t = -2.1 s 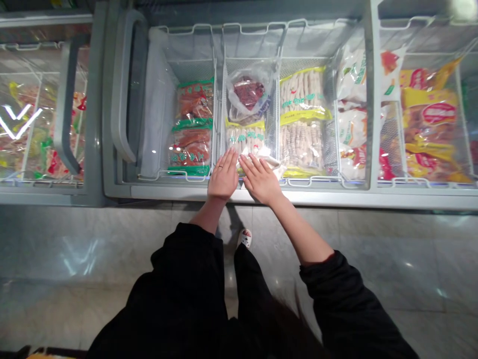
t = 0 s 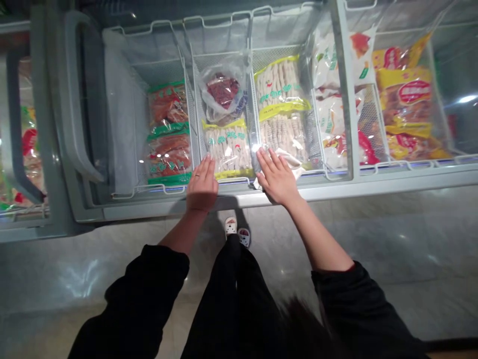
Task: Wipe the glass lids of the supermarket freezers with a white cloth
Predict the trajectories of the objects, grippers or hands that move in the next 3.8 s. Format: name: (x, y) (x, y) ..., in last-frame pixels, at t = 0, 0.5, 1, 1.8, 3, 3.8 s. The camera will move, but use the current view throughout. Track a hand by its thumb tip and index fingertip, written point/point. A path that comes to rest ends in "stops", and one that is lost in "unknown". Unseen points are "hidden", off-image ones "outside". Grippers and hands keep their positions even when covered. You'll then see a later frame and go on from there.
white cloth: (282, 169) (275, 174) (266, 171) (291, 157) (308, 151) (311, 163)
left hand: (210, 178)/(215, 157) (211, 179)/(216, 157) (210, 178)/(215, 156) (253, 171)/(256, 150) stops
right hand: (257, 172)/(256, 151) (247, 179)/(244, 158) (241, 175)/(237, 155) (267, 159)/(264, 139) (280, 154)/(281, 128) (283, 175)/(275, 154)

